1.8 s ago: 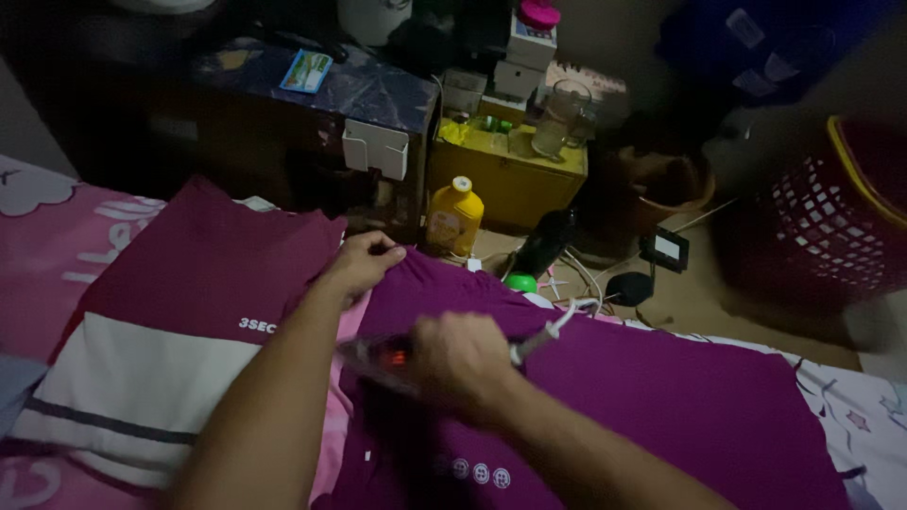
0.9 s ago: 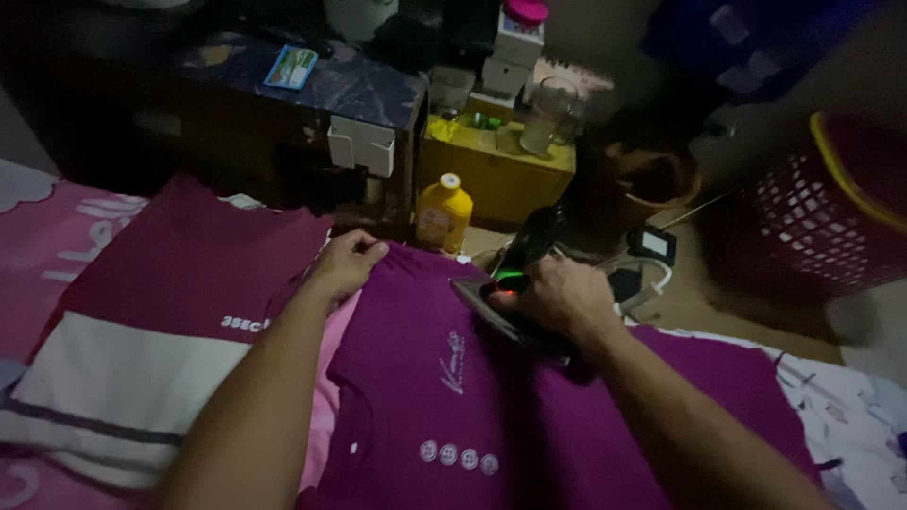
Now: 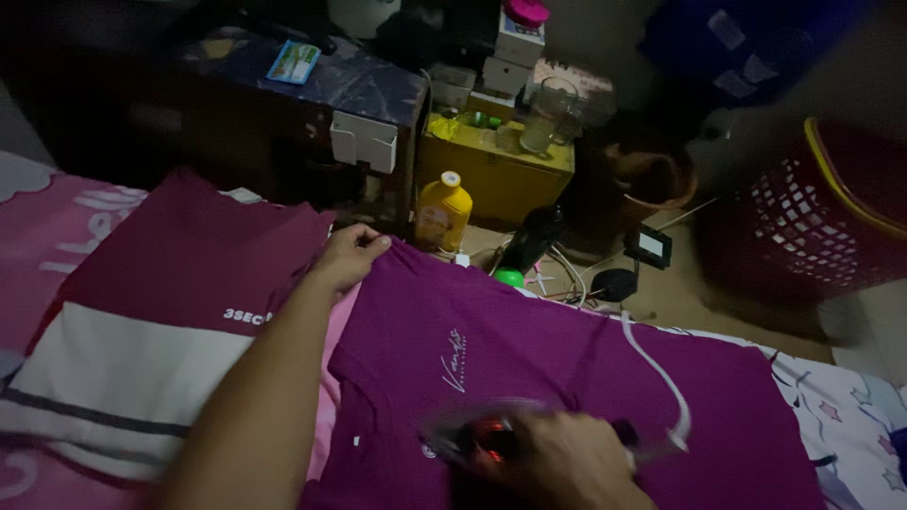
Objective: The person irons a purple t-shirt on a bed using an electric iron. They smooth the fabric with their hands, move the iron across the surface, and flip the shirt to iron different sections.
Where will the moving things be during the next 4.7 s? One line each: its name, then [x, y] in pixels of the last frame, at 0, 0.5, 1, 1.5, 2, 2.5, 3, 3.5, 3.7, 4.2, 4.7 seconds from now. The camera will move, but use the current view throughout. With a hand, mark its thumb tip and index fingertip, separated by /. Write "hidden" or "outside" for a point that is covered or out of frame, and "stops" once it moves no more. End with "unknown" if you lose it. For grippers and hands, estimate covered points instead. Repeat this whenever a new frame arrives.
electric iron: [517, 442] [403, 419] [477, 502] [518, 505] [503, 345] [528, 411] [601, 422] [579, 433] [676, 493] [714, 507] [702, 380]
purple t-shirt: [553, 385] [577, 415] [557, 412] [557, 412] [558, 426] [562, 356] [558, 369] [559, 381] [549, 401] [542, 412] [553, 410]
left hand: [390, 240]/[387, 243] [388, 241]/[384, 242] [391, 240]/[389, 241] [387, 241]/[383, 238] [383, 243]/[380, 244] [390, 241]/[384, 244] [442, 328]/[412, 284] [434, 327]/[412, 281] [434, 323]/[412, 279] [457, 357]/[439, 313] [460, 359]/[444, 314]
right hand: [481, 457]/[504, 428] [343, 444]/[394, 419] outside/[474, 508] outside [481, 342]/[509, 335] [545, 407]/[554, 405] [586, 428]/[618, 408] [595, 426]/[615, 433] [678, 508]/[697, 479] outside/[735, 495] [683, 357]/[721, 367]

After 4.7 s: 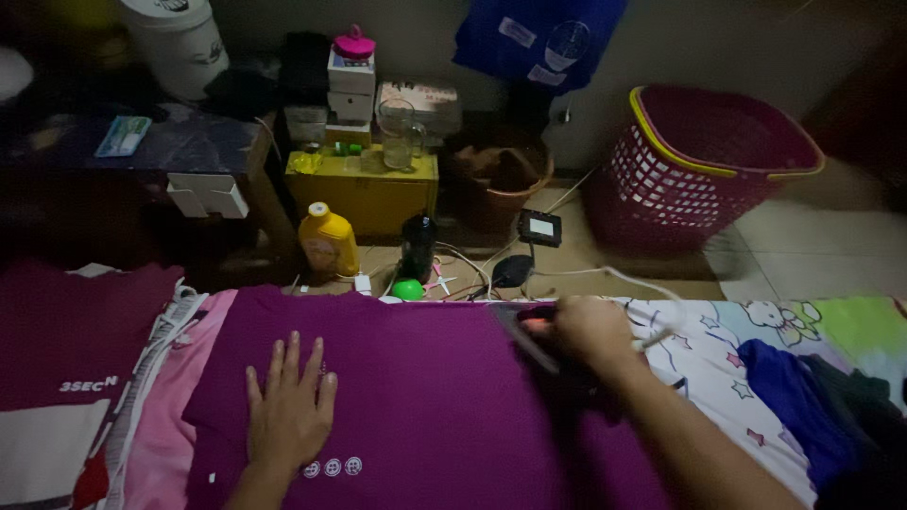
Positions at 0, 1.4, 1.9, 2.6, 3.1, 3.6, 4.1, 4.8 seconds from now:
electric iron: [556, 343] [729, 389] [763, 387] stops
purple t-shirt: [432, 404] [428, 411] [431, 415] [491, 342] outside outside [383, 476] [380, 482]
left hand: [331, 378]/[313, 339] [318, 392]/[301, 350] [245, 496]/outside [2, 338]/[23, 282] outside [303, 396]/[280, 391] [309, 354]/[297, 357] [312, 351]/[304, 348]
right hand: [522, 326]/[564, 328] [704, 360]/[753, 367] outside [829, 283]/[843, 271] outside [462, 410]/[458, 404] [389, 385]/[389, 361] [387, 388]/[385, 373]

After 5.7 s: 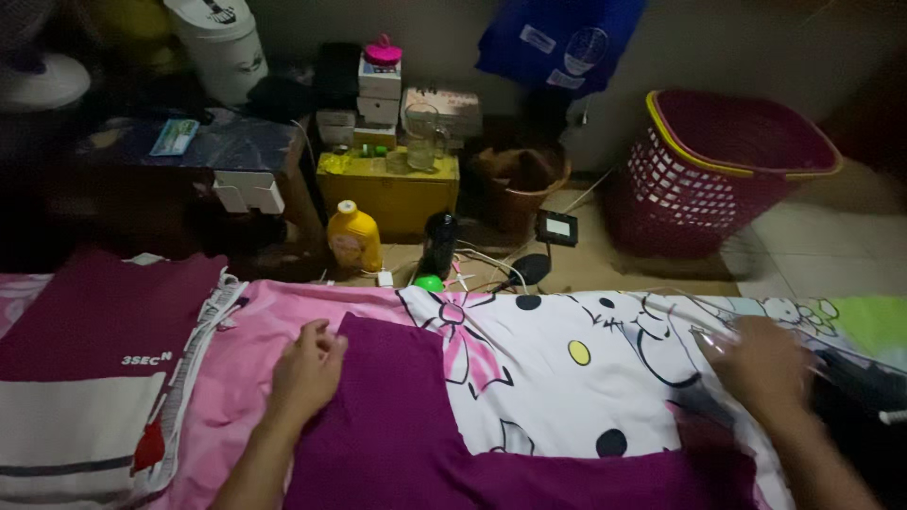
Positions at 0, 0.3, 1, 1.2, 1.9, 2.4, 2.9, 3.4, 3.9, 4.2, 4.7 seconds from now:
electric iron: [758, 371] [730, 365] [412, 352] [413, 387] [424, 403] [394, 415] [384, 377] [372, 424] [379, 423] [371, 351] [408, 423]
purple t-shirt: [432, 479] [477, 490] [441, 484] [441, 482] [455, 494] [444, 501] [436, 507] outside [427, 502] [414, 488] [428, 494]
left hand: [342, 340]/[322, 325] [316, 400]/[296, 408] [314, 440]/[298, 460] [307, 447]/[296, 462] [305, 455]/[282, 475] [289, 468]/[280, 475] [293, 470]/[291, 486] [266, 492]/[260, 505] [265, 488]/[256, 503] [264, 493]/[256, 508] [257, 492]/[247, 507]
right hand: [707, 349]/[739, 350] [709, 354]/[766, 375] [353, 353]/[409, 354] [357, 399]/[415, 383] [369, 429]/[397, 398] [339, 443]/[391, 418] [323, 381]/[380, 369] [322, 456]/[369, 414] [326, 449]/[377, 409] [309, 356]/[373, 340] [345, 437]/[401, 409]

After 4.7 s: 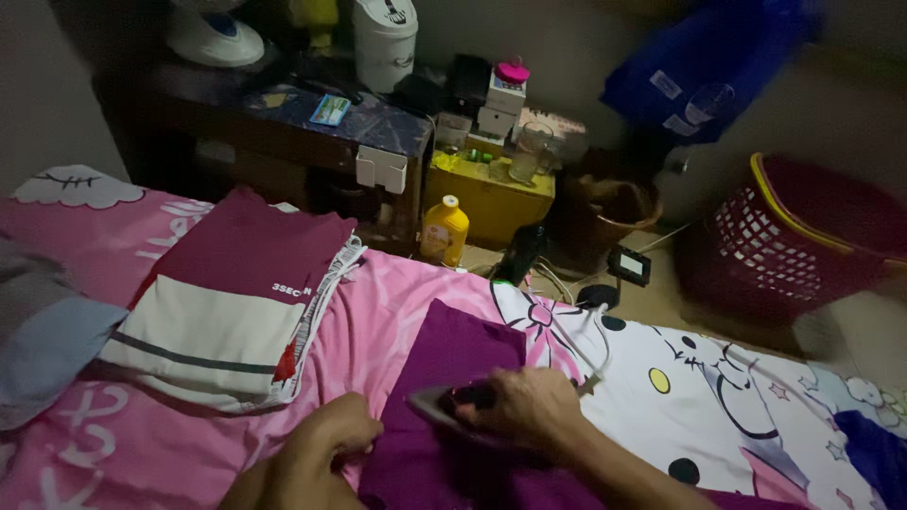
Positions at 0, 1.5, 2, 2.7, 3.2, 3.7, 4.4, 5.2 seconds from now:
electric iron: [485, 411] [458, 345] [492, 368] [486, 357] [496, 367] [491, 321] [480, 333] [462, 374]
purple t-shirt: [496, 482] [481, 465] [502, 454] [506, 453] [520, 459] [515, 456] [519, 450] [478, 438]
left hand: [348, 442]/[336, 454] [350, 468]/[364, 425] [456, 393]/[434, 349] [452, 412]/[414, 362] [447, 400]/[402, 358] [436, 401]/[399, 360] [430, 391]/[397, 352] [425, 315]/[421, 312]
right hand: [457, 404]/[501, 392] [432, 325]/[472, 333] [463, 359]/[501, 353] [461, 353]/[500, 351] [471, 359]/[514, 358] [458, 303]/[494, 310] [452, 323]/[489, 318] [441, 374]/[476, 369]

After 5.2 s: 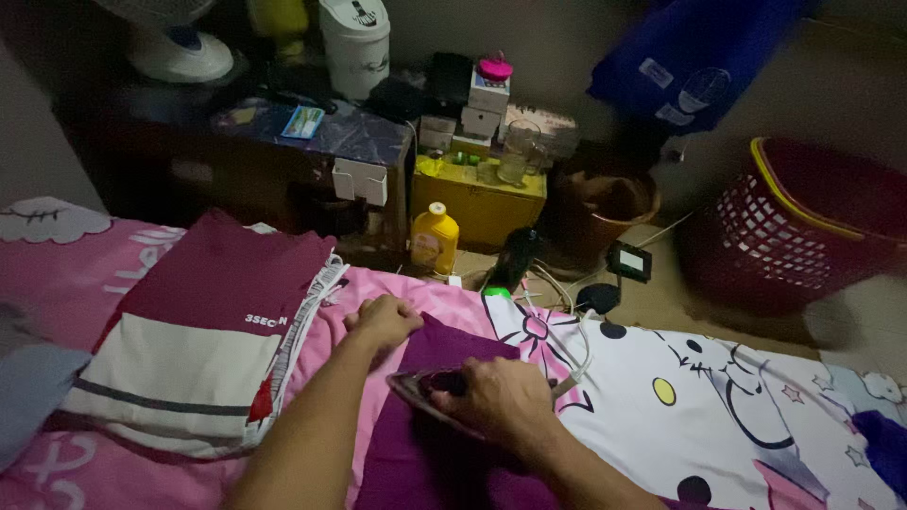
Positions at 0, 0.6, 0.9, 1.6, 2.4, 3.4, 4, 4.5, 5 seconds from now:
electric iron: [456, 401] [465, 373] [457, 413] [675, 366] outside outside outside outside outside
purple t-shirt: [475, 475] [478, 464] [478, 464] [496, 450] outside outside [623, 433] [601, 425] [613, 425]
left hand: [420, 328]/[415, 324] [416, 296]/[415, 296] [411, 295]/[411, 300] [453, 339]/[417, 306] [491, 338]/[467, 313] [335, 59]/outside [408, 433]/[374, 418] [343, 374]/[320, 374] [384, 372]/[341, 361]
right hand: [435, 399]/[474, 389] [435, 366]/[465, 357] [434, 420]/[472, 398] [642, 347]/[686, 362] [788, 505]/[782, 501] outside [789, 491]/[796, 496] outside [892, 477]/outside

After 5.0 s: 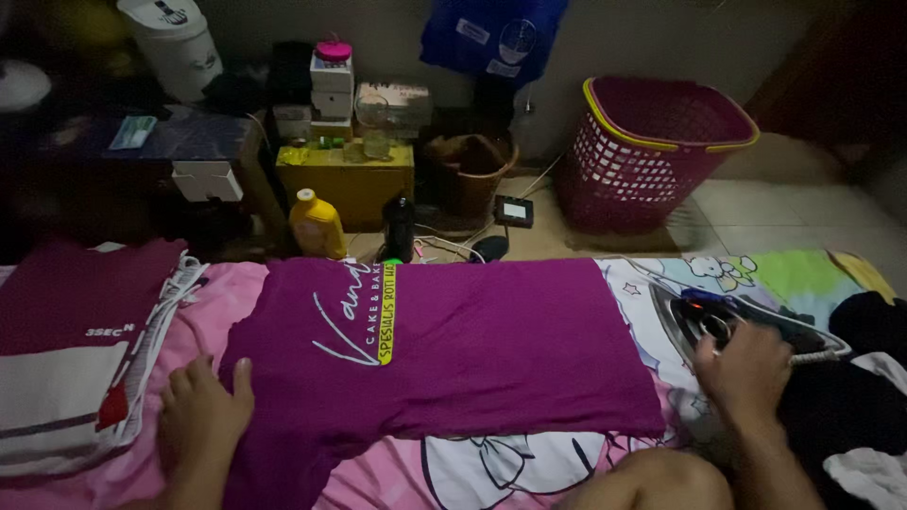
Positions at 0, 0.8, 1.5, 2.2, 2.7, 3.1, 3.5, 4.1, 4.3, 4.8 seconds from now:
electric iron: [711, 333] [610, 378] [572, 406] [452, 408] [362, 397] [441, 419] [492, 397] [452, 270] [444, 362] [577, 368]
purple t-shirt: [439, 354] [430, 356] [423, 356] [432, 353] [456, 337] [432, 349] [417, 355] [415, 354] [417, 338] [440, 347]
left hand: [242, 363]/[200, 363] [221, 334]/[212, 336] [216, 352]/[205, 358] [225, 373]/[221, 382] [216, 377]/[212, 390] [217, 383]/[210, 397] [371, 398]/[349, 351] [373, 406]/[344, 362] [367, 402]/[342, 361] [431, 351]/[414, 314]
right hand: [703, 344]/[738, 334] [595, 382]/[636, 372] [562, 426]/[581, 392] [434, 418]/[462, 388] [335, 400]/[369, 372] [427, 431]/[449, 400] [484, 409]/[501, 371] [423, 251]/[471, 255] [428, 375]/[460, 358] [571, 381]/[593, 359]

